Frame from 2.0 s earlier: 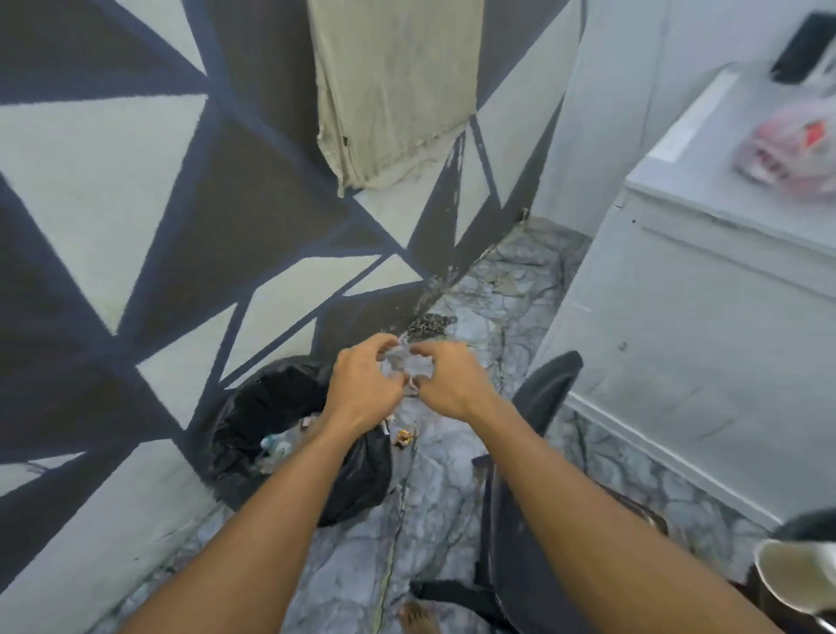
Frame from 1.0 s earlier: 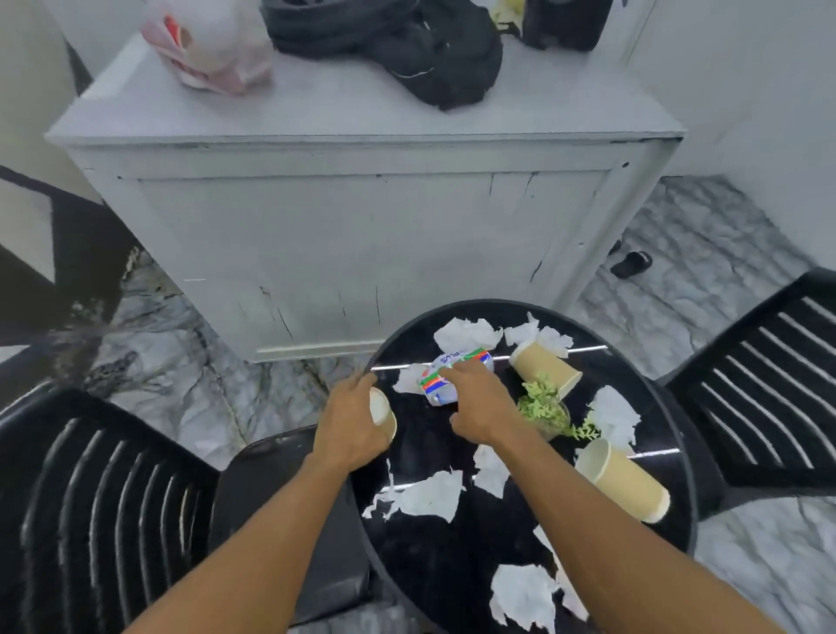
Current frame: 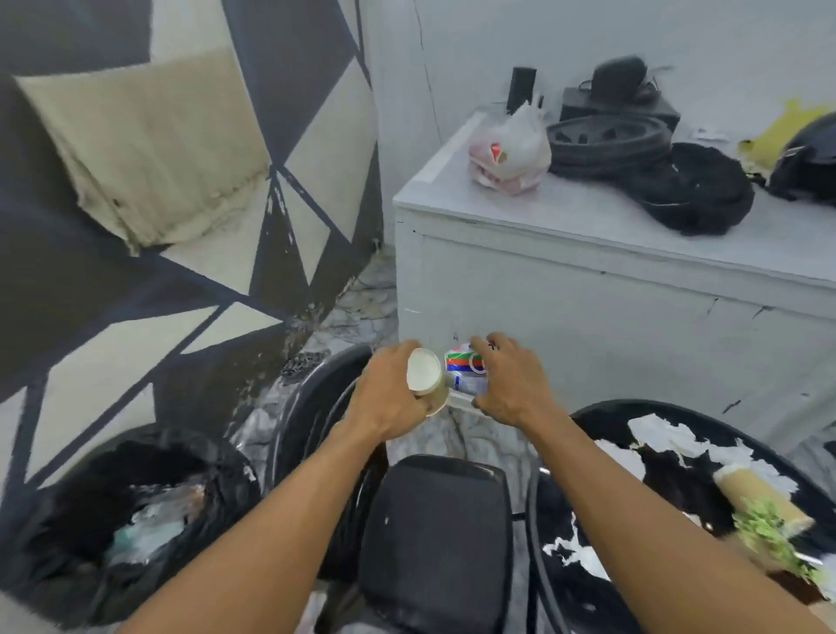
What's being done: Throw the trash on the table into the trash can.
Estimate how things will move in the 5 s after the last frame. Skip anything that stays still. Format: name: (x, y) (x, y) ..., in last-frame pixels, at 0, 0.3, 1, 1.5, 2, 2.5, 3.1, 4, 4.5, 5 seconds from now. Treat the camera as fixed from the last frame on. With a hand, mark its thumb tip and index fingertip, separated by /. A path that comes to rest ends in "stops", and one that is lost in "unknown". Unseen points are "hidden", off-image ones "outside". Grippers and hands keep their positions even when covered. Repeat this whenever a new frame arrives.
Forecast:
brown paper cup: (427, 379) (266, 378) (86, 498) (103, 506) (117, 516) (129, 526) stops
crushed colorful drink can: (466, 370) (292, 366) (103, 441) (120, 451) (145, 531) stops
brown paper cup: (762, 501) (762, 501) (762, 501) (762, 501) (762, 501) (762, 501) (762, 501) (772, 508) (732, 433) (392, 332)
brown paper cup: outside outside outside outside outside outside outside outside outside (464, 347)
left hand: (443, 398)/(426, 356) (237, 410)/(214, 363) (9, 482)/outside (7, 472)/outside (39, 469)/(19, 434) (173, 441)/(181, 406) (607, 457)/(614, 417) (763, 489)/(774, 496) (707, 432)/(728, 414) (372, 350)/(384, 312)
right hand: (463, 393)/(471, 339) (278, 399)/(283, 338) (53, 454)/(66, 401) (71, 441)/(69, 399) (99, 440)/(102, 417) (196, 428)/(196, 398) (626, 453)/(619, 426) outside outside (438, 376)/(460, 336)

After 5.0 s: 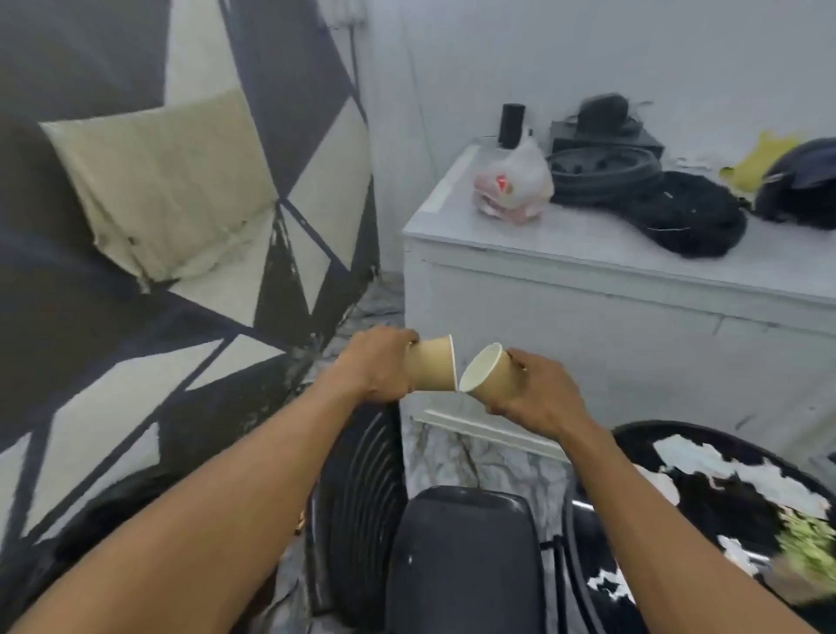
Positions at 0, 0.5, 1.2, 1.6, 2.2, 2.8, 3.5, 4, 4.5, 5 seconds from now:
brown paper cup: (431, 365) (104, 507) (144, 568) (178, 569) stops
brown paper cup: (494, 375) (175, 463) (179, 533) (197, 542) stops
bunch of torn white tissues: (692, 457) (692, 457) (692, 457) (692, 457) (692, 457) (692, 457) outside outside outside outside
left hand: (414, 384)/(421, 344) (12, 563)/(17, 520) (25, 541)/(10, 525) (50, 507)/(57, 477) (347, 454)/(353, 420) (680, 619)/(678, 583) (722, 620)/(736, 601) (688, 534)/(702, 504) (663, 511)/(663, 481) (721, 476)/(722, 447)
right hand: (485, 409)/(500, 366) (125, 504)/(131, 457) (104, 491)/(125, 457) (126, 468)/(135, 453) (370, 457)/(375, 413) outside outside outside outside outside

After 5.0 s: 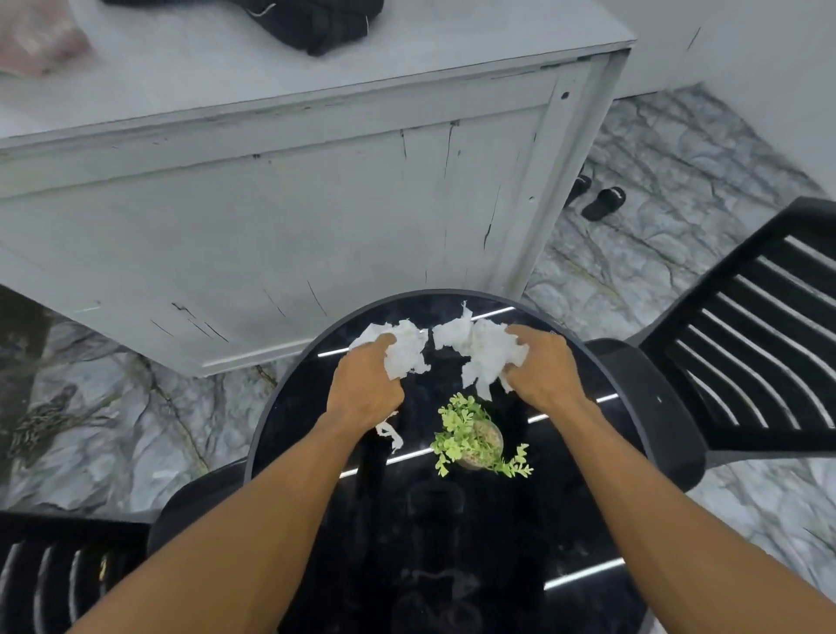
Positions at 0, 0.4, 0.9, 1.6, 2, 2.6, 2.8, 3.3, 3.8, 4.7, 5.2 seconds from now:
bunch of torn white tissues: (477, 349) (439, 351) (365, 342) outside outside outside outside outside outside stops
left hand: (390, 380)/(393, 337) (408, 374)/(405, 343) (339, 378)/(336, 385) outside outside outside outside outside outside unknown
right hand: (514, 369)/(506, 333) (476, 364)/(452, 323) (389, 349)/(383, 340) outside outside outside outside outside outside unknown

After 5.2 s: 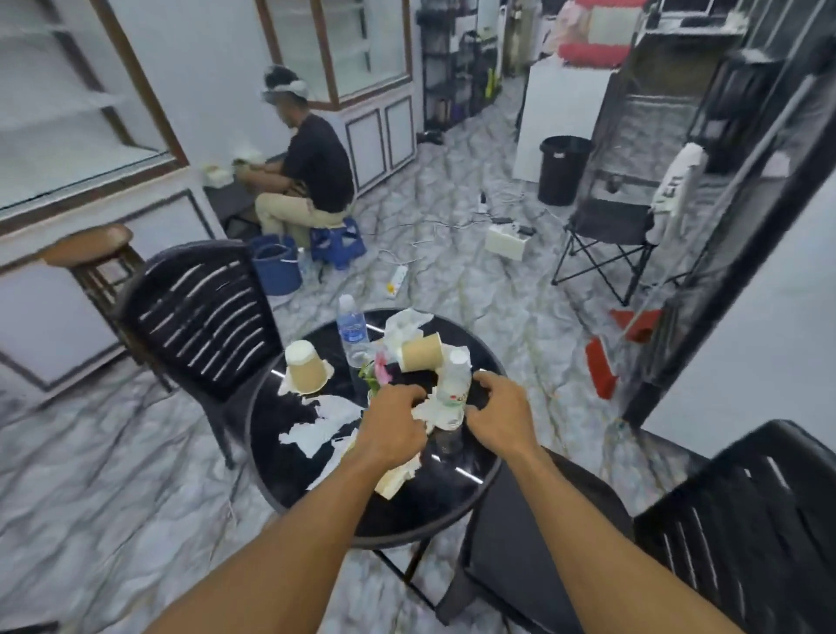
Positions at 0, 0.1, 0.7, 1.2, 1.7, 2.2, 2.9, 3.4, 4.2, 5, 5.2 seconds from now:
brown paper cup: (396, 476) (396, 476) (387, 443) (612, 430) outside hidden outside stops
clear plastic bottle with white-green label: (453, 379) (453, 379) (448, 381) (675, 408) outside hidden outside stops
left hand: (421, 422)/(426, 399) (405, 432)/(409, 405) (408, 465)/(382, 415) (631, 481)/(626, 387) outside unknown
right hand: (464, 413)/(462, 387) (460, 411)/(468, 379) (435, 395)/(451, 370) (653, 431)/(696, 408) unknown

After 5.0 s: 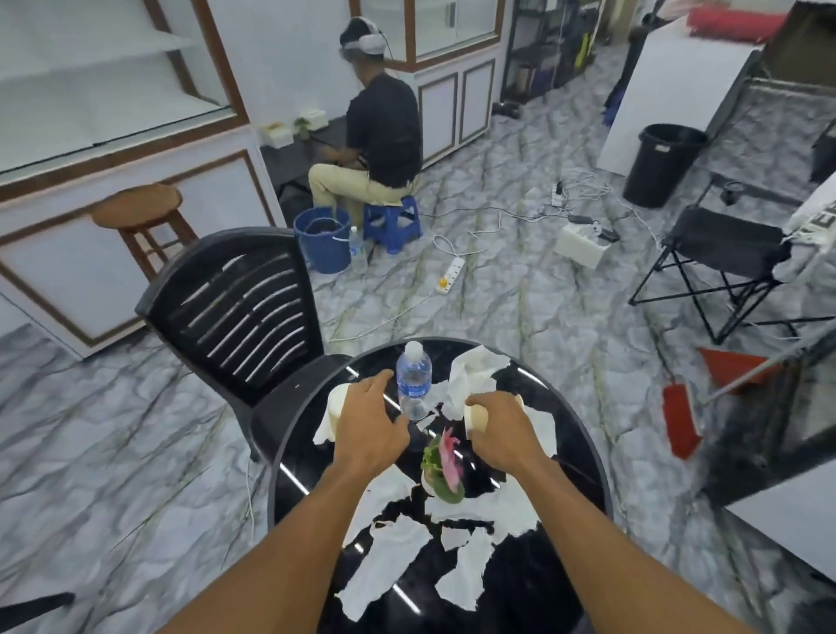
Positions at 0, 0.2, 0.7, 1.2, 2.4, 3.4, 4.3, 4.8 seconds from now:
plastic bottle with blue label: (414, 379) (414, 372) (439, 350) (777, 495) hidden hidden hidden hidden
brown paper cup: (481, 417) (479, 420) (498, 416) outside hidden hidden hidden hidden
left hand: (409, 413)/(386, 370) (426, 391)/(394, 340) (454, 367)/(438, 329) (827, 568)/(833, 488) unknown
right hand: (475, 433)/(468, 401) (479, 432)/(473, 395) (505, 436)/(498, 397) outside unknown

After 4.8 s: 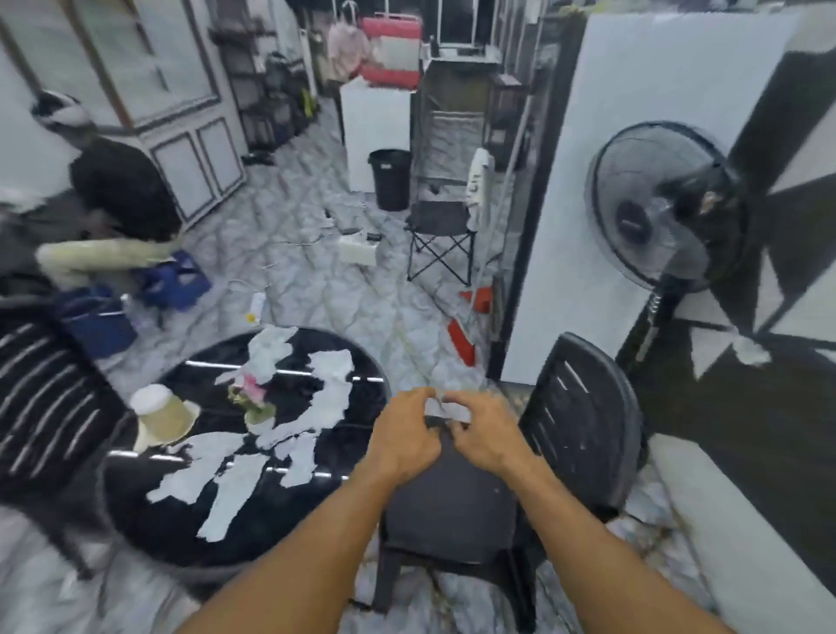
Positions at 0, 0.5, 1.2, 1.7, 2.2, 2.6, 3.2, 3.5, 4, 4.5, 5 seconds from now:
brown paper cup: (162, 413) (162, 413) (155, 395) (210, 329) (526, 364) outside outside outside outside hidden hidden
left hand: (435, 426)/(443, 401) (233, 386)/(236, 378) (164, 391)/(136, 375) (220, 330)/(200, 311) (530, 383)/(523, 339) outside outside outside outside outside (516, 438)/(521, 410)
right hand: (452, 422)/(440, 403) (274, 384)/(260, 371) (181, 385)/(176, 374) (250, 344)/(249, 335) (571, 399)/(568, 387) outside outside outside outside outside (543, 442)/(535, 413)

